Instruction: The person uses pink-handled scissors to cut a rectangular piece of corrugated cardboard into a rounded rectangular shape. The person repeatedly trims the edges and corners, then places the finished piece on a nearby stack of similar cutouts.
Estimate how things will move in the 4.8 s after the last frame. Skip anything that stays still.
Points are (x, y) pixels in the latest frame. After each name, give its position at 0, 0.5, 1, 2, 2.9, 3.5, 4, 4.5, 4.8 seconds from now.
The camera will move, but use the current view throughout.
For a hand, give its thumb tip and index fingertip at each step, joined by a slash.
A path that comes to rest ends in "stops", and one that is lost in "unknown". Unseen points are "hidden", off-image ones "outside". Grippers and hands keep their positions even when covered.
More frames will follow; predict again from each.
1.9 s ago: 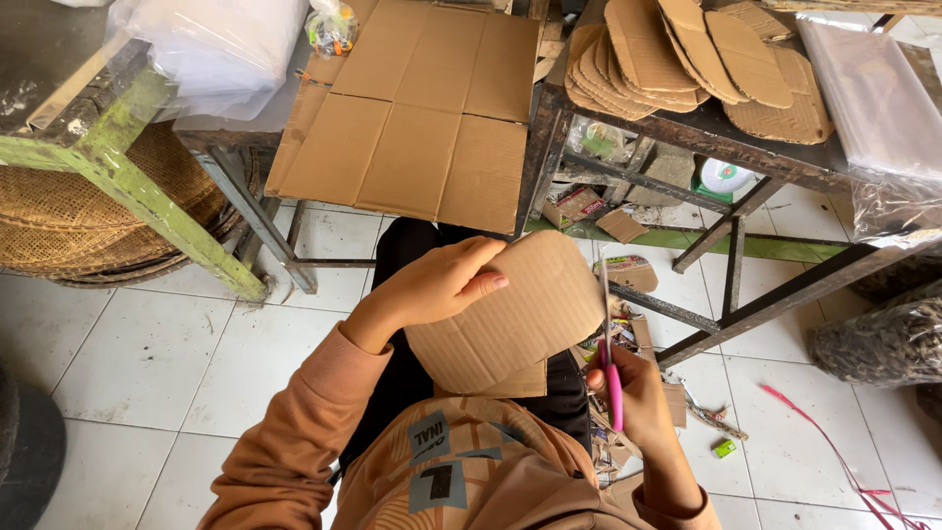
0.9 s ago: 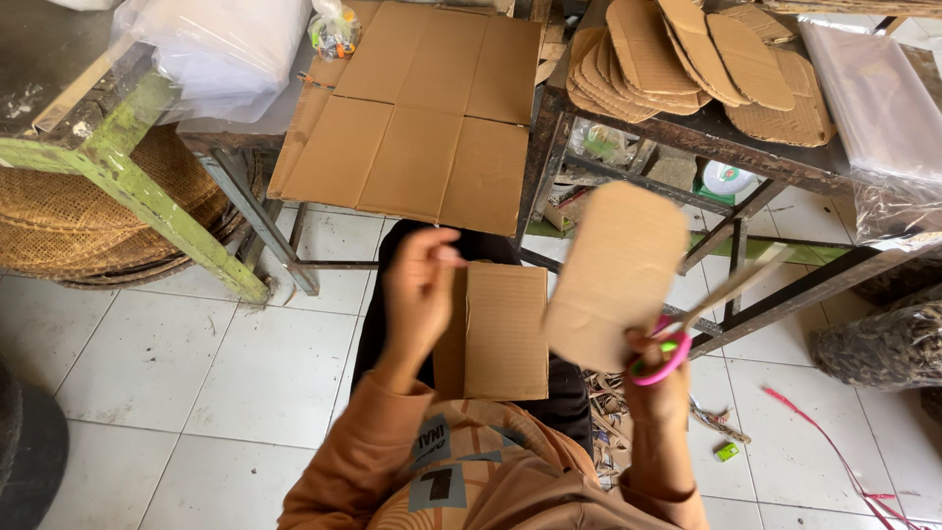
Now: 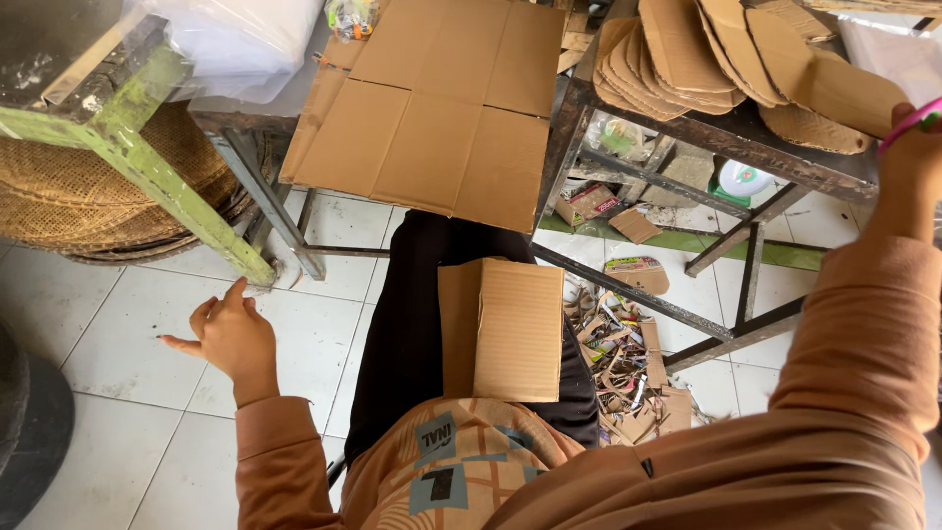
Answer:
pink-handled scissors: (916, 118) (747, 247) (574, 361) (617, 374) (698, 357) (631, 341) (586, 344) (594, 352) (598, 351)
corrugated cardboard piece: (520, 330) (515, 324) (502, 313) (543, 309) (575, 347) (512, 299) (473, 273) (490, 278) (492, 275)
left hand: (259, 303)/(255, 290) (500, 322)/(461, 293) (460, 289)/(460, 292) (516, 267)/(510, 253) (587, 303)/(575, 295) (544, 356)/(549, 359) (492, 330)/(501, 327) (502, 338)/(508, 329) (502, 339)/(511, 332)
right hand: (900, 86)/(912, 91) (736, 251)/(726, 259) (554, 385)/(560, 353) (595, 395)/(588, 391) (634, 383)/(638, 370) (578, 350)/(584, 351) (572, 383)/(551, 356) (576, 395)/(573, 365) (576, 378)/(575, 381)

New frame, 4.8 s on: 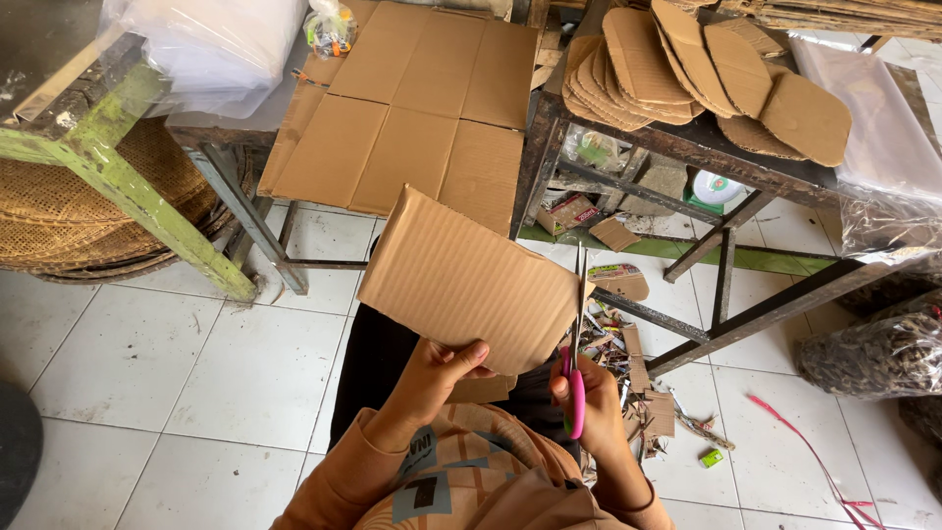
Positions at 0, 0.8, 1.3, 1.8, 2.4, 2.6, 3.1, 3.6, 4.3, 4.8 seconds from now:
pink-handled scissors: (575, 355) (589, 360) (612, 341) (573, 355) (583, 359) (583, 357) (625, 348) (628, 331) (539, 371) (536, 365)
corrugated cardboard piece: (471, 283) (504, 253) (509, 310) (502, 317) (506, 316) (496, 307) (498, 308) (523, 280) (453, 275) (443, 283)
left hand: (481, 346)/(491, 339) (483, 317)/(482, 286) (462, 301)/(470, 315) (444, 302)/(447, 309) (448, 295)/(446, 296) (442, 285)/(438, 285) (469, 273)/(462, 269) (487, 362)/(506, 298) (489, 313)/(493, 305) (488, 321)/(490, 318)
right hand: (555, 382)/(555, 386) (571, 392)/(566, 387) (598, 368)/(575, 338) (565, 392)/(545, 372) (579, 398)/(559, 384) (566, 384)/(562, 392) (602, 364)/(586, 365) (595, 336)/(605, 330) (531, 412)/(511, 388) (520, 395)/(519, 401)

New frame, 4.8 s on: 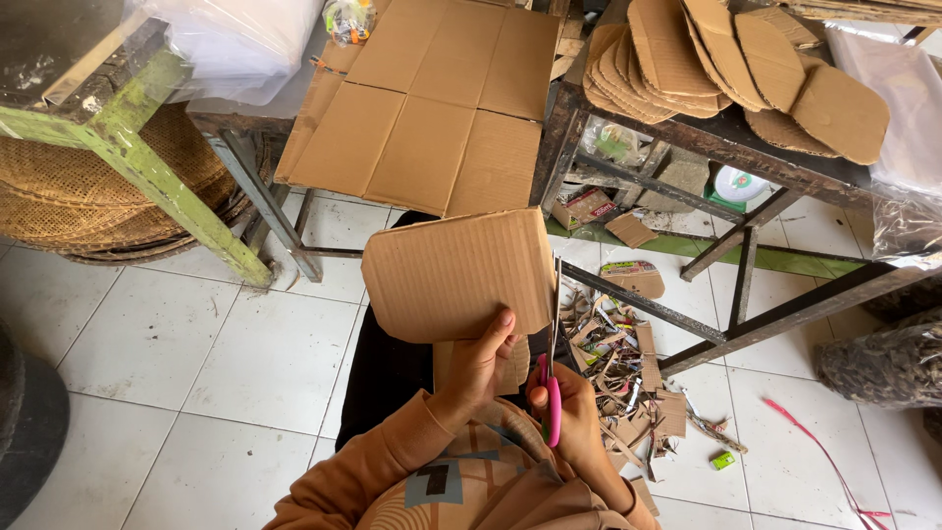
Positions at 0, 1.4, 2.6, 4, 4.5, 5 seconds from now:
pink-handled scissors: (552, 361) (586, 344) (641, 362) (577, 360) stops
corrugated cardboard piece: (459, 275) (483, 293) (555, 252) (520, 284) (515, 287) (518, 293)
left hand: (505, 315)/(506, 311) (518, 348)/(523, 344) (525, 325)/(540, 277) (459, 260)/(473, 273) (463, 258)/(472, 269) (470, 265)/(476, 276)
right hand: (534, 391)/(533, 396) (562, 371)/(570, 372) (612, 383)/(614, 353) (545, 381)/(581, 374) (544, 376)/(584, 383) (542, 369)/(584, 373)

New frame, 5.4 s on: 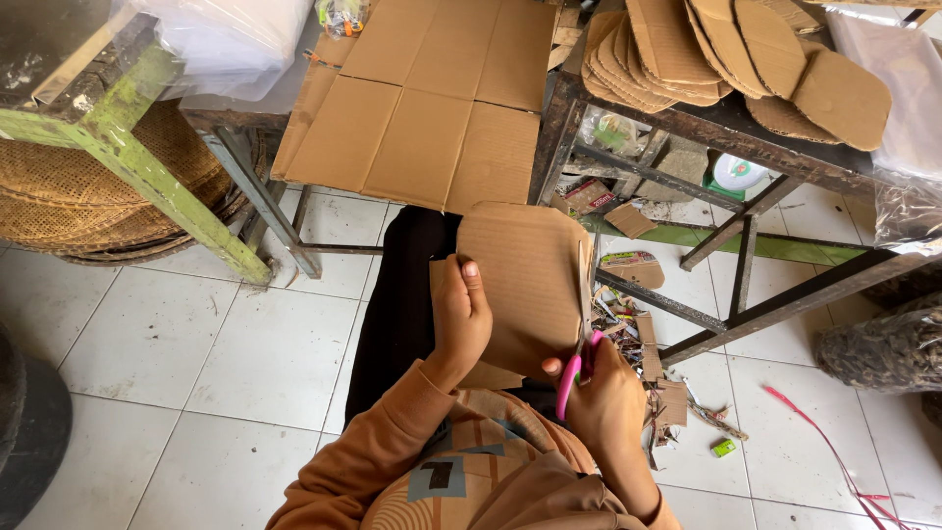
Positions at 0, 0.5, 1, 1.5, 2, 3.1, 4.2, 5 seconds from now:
pink-handled scissors: (581, 343) (590, 342) (641, 338) (699, 301) (890, 150) (575, 353) (595, 353) (639, 330)
corrugated cardboard piece: (520, 291) (530, 301) (546, 273) (603, 234) (871, 80) (860, 80) stops
corrugated cardboard piece: (486, 377) (486, 377) (486, 377) (486, 377) (473, 330) (508, 315) (535, 317) (545, 317)
left hand: (473, 264)/(479, 274) (484, 274)/(486, 280) (490, 263)/(497, 272) (541, 260)/(544, 261) (457, 342)/(421, 324) (447, 313)/(447, 305) (474, 302)/(471, 293) (512, 274)/(510, 265)
right hand: (549, 353)/(585, 364) (554, 354)/(588, 366) (593, 357)/(604, 350) (652, 311)/(657, 313) (927, 108)/(885, 128) (543, 391)/(557, 360) (575, 379)/(572, 366) (591, 345)/(595, 338)

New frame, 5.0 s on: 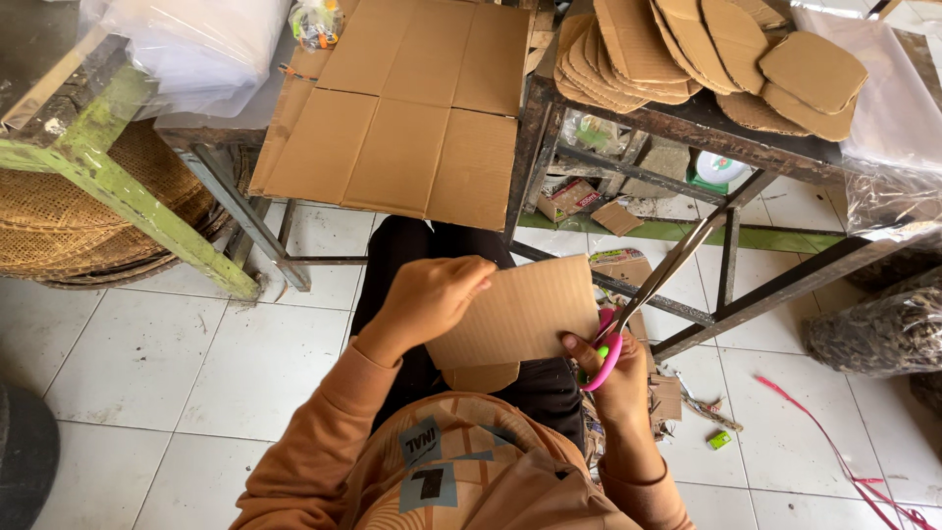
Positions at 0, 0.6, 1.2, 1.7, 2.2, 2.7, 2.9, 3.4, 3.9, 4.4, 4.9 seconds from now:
pink-handled scissors: (620, 324) (569, 315) (500, 328) (560, 328) (570, 332) (581, 335) (586, 337) (610, 329) (570, 332) (575, 328) (589, 330)
corrugated cardboard piece: (514, 312) (468, 271) (443, 272) (448, 268) (465, 277) (474, 252) (479, 229) (517, 277) (520, 297) (523, 302) (517, 295)
left hand: (490, 273)/(488, 264) (471, 304)/(498, 286) (448, 306)/(491, 295) (490, 312)/(492, 303) (497, 328)/(501, 323) (492, 320)/(491, 312) (482, 301)/(490, 269) (473, 253)/(474, 265) (472, 281)/(473, 286) (477, 286)/(477, 293) (474, 279)/(469, 274)
right hand: (573, 341)/(577, 333) (528, 338)/(543, 324) (513, 351)/(540, 314) (561, 378)/(536, 333) (554, 366)/(547, 352) (569, 364)/(557, 353) (581, 376)/(566, 355) (597, 359)/(581, 327) (553, 353)/(547, 334) (550, 345)/(561, 343) (584, 366)/(566, 344)

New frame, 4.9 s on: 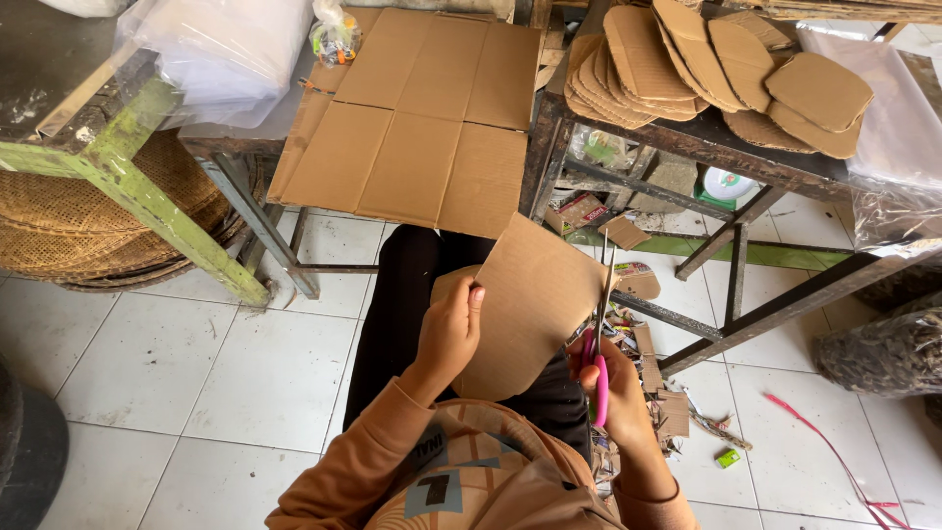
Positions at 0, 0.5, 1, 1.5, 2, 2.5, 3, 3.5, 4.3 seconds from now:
pink-handled scissors: (596, 343) (603, 349) (642, 317) (611, 327) (595, 345) (606, 344) (609, 351) (651, 330) (847, 166)
corrugated cardboard piece: (525, 306) (516, 285) (520, 316) (491, 276) (506, 281) (516, 280) (527, 229) (541, 239) (823, 84)
rounded corrugated cardboard piece: (452, 287) (452, 287) (452, 287) (452, 287) (452, 287) (452, 287) (452, 287) (452, 287) (488, 332)
left hand: (482, 290)/(478, 285) (490, 255)/(481, 250) (509, 275)/(513, 263) (540, 318)/(542, 319) (531, 334)/(534, 324) (530, 340)/(536, 323) (506, 296)/(516, 285) (516, 305)/(528, 284) (470, 354)/(433, 330)
right hand: (592, 378)/(573, 357) (592, 375)/(584, 370) (596, 332)/(601, 318) (586, 334)/(572, 327) (577, 373)/(574, 357) (592, 369)/(580, 355) (598, 378)/(590, 372) (618, 349)/(610, 333) (889, 129)/(835, 162)

